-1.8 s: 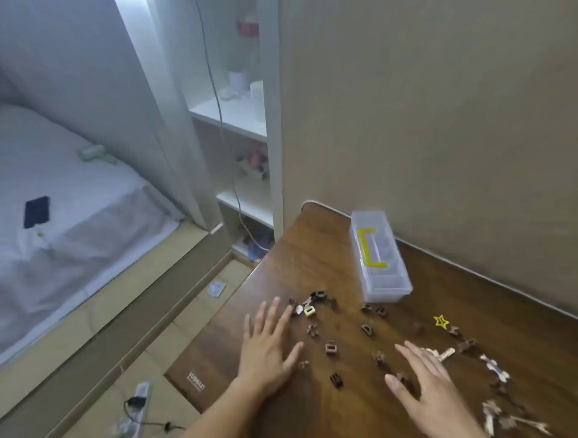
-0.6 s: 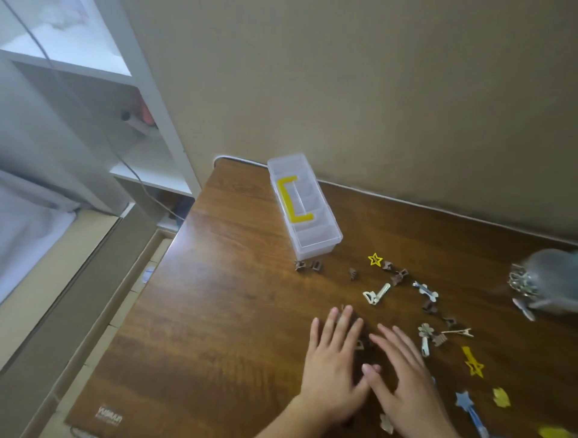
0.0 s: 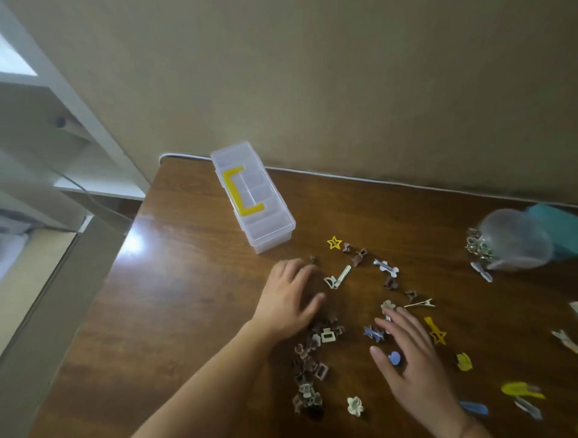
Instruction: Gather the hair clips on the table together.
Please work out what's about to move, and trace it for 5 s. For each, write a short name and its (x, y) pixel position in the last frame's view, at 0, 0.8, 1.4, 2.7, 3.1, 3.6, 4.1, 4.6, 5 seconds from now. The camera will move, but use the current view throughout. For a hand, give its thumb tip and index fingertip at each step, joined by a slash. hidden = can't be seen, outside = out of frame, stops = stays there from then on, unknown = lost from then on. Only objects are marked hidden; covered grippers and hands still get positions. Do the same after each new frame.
bunch of assorted hair clips: (339, 336) (346, 343) (378, 361) (402, 365) (553, 409) outside (505, 402) (428, 386) (415, 388)
left hand: (322, 293)/(316, 267) (338, 286)/(329, 258) (365, 297)/(355, 267) (383, 335)/(362, 298) outside outside (501, 384)/(495, 346) (359, 378)/(354, 320) (381, 392)/(363, 334)
right hand: (372, 346)/(369, 318) (350, 316)/(340, 286) (400, 282)/(395, 248) (465, 375)/(463, 331) outside outside (504, 405)/(503, 358) (440, 383)/(441, 337) (398, 375)/(402, 329)

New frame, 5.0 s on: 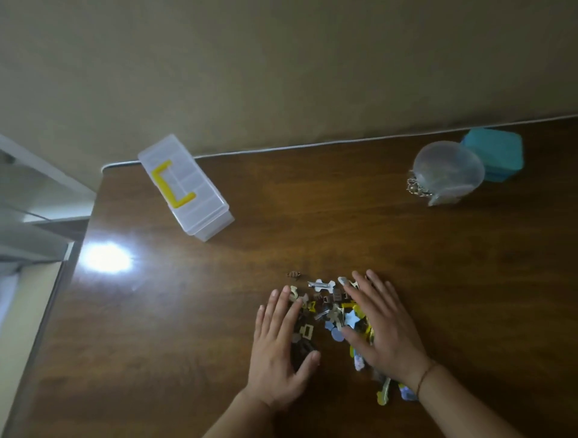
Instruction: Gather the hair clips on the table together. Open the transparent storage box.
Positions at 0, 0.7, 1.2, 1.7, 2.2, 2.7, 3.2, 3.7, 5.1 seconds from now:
transparent storage box with yellow handle: (185, 188) (185, 188) (185, 188) (185, 188) (185, 188) (197, 199) (310, 237) (316, 238) (288, 210)
bunch of assorted hair clips: (332, 330) (332, 333) (332, 324) (337, 348) (333, 328) stops
left hand: (318, 341)/(302, 293) (314, 309)/(297, 270) (333, 372)/(308, 324) (314, 292)/(306, 264) (251, 280)/(248, 256) (143, 241)/(116, 224) (272, 278)/(236, 214) (276, 269)/(254, 226) (295, 265)/(227, 217)
right hand: (341, 324)/(344, 281) (331, 302)/(333, 266) (348, 368)/(363, 325) (316, 309)/(318, 273) (261, 265)/(271, 240) (218, 232)/(212, 201) (338, 271)/(328, 230) (292, 277)/(278, 233) (294, 277)/(288, 262)

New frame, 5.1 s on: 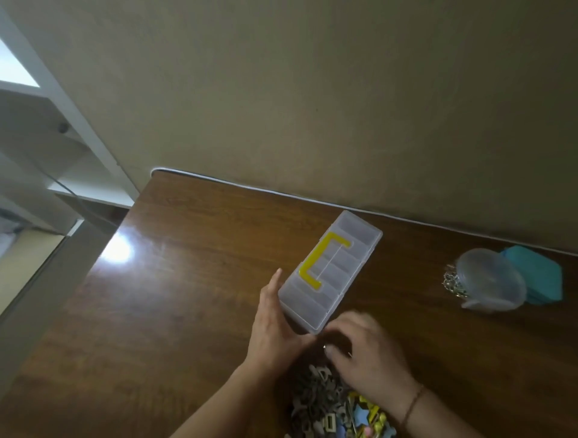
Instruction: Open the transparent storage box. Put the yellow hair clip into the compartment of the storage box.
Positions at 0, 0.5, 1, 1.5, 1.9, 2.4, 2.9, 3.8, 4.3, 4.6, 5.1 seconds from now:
transparent storage box with yellow handle: (330, 272) (337, 297) (339, 300) (339, 309) (338, 317) (360, 375) stops
pale white-blue hair clip: hidden hidden hidden hidden hidden hidden hidden hidden (362, 429) (364, 404) (306, 372)
left hand: (329, 335)/(279, 267) (307, 341)/(272, 273) (301, 343)/(276, 276) (295, 346)/(282, 269) (297, 349)/(269, 270) (301, 367)/(282, 294) (304, 383)/(293, 316) (304, 389)/(300, 328) (307, 390)/(301, 319) (308, 389)/(299, 318) (310, 392)/(305, 322)
right hand: (324, 348)/(321, 329) (333, 355)/(335, 305) (332, 351)/(336, 304) (379, 258)/(372, 245) (403, 291)/(402, 280) (325, 396)/(322, 384) (364, 409)/(341, 383) (301, 381)/(294, 381) (399, 432)/outside (359, 400)/(346, 386) (311, 386)/(305, 393)

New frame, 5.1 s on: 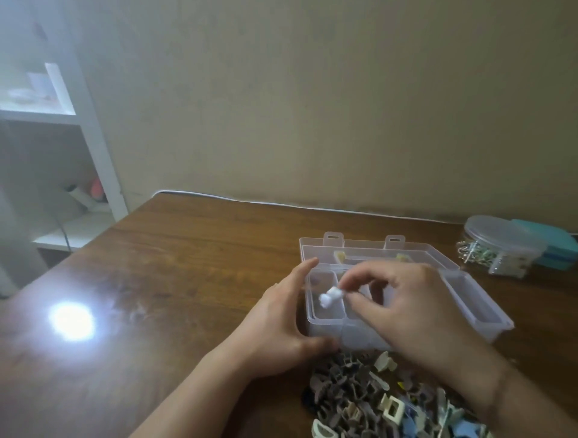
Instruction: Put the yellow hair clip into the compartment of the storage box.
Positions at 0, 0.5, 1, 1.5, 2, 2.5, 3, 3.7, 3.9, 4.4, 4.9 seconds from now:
pale white-blue hair clip: (331, 296) (319, 308) (319, 308) (319, 308) hidden hidden hidden hidden hidden hidden hidden
hair clip with pink and yellow beads: (474, 372) (474, 372) (449, 370) (384, 287) (325, 306) stops
thin cream alligator hair clip: hidden (464, 376) (464, 376) (464, 376) (464, 376) (445, 368) (320, 305) stops
yellow star hair clip: hidden (494, 379) (494, 379) (494, 379) (494, 379) hidden hidden (479, 364) (474, 372) (492, 394) (497, 404)
right hand: (342, 295)/(335, 294) (505, 362)/(501, 342) (426, 360)/(426, 346) (381, 273)/(383, 268) (428, 282)/(418, 273) (439, 354)/(406, 339) (338, 280)/(338, 273) (471, 375)/(485, 366) (471, 378)/(461, 359) (481, 381)/(462, 374) (493, 403)/(471, 385)

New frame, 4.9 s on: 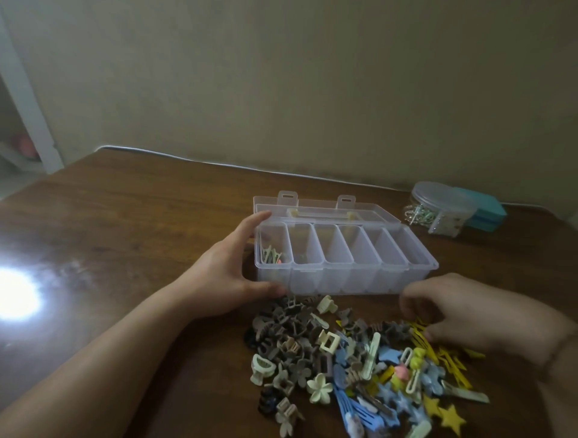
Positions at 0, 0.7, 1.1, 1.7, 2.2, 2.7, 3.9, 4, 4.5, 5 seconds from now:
yellow star hair clip: (420, 336) (276, 249) (273, 258) (273, 258) (273, 258) (273, 258) (273, 258) (273, 258) (273, 258) hidden
yellow star hair clip: (453, 365) (453, 365) (453, 365) (453, 365) (448, 357) (419, 328) (399, 312) (394, 312) (299, 251) (277, 251)
right hand: (416, 333)/(399, 320) (276, 238)/(273, 230) (430, 314)/(406, 281) (474, 389)/(426, 330) (465, 387)/(427, 324) (413, 289)/(398, 284) (405, 324)/(400, 313) (402, 321)/(391, 312) (311, 231)/(305, 224) (416, 241)/(416, 230)

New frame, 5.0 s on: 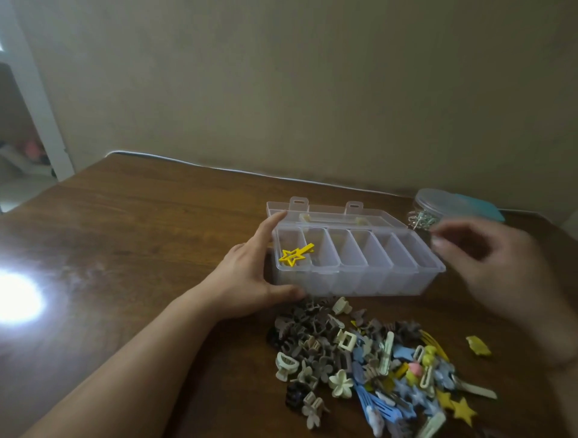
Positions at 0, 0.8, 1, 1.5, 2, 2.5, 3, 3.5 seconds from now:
small yellow hair clip: (478, 346) (476, 342) (424, 319) (291, 260) hidden hidden hidden hidden
yellow snap hair clip: (433, 344) (433, 344) (433, 344) (433, 344) (433, 344) (429, 320) (289, 255) (294, 258)
left hand: (309, 294)/(290, 207) (292, 248)/(283, 252) (296, 241)/(288, 244) (276, 230)/(277, 216) (312, 260)/(301, 251) (320, 276)/(301, 232) (314, 278)/(290, 225) (314, 281)/(292, 251)
right hand: (428, 246)/(428, 235) (462, 355)/(447, 323) (455, 340)/(443, 336) (309, 227)/(296, 224) (429, 327)/(416, 317) (428, 330)/(420, 322) (296, 239)/(292, 243) outside/(498, 415)

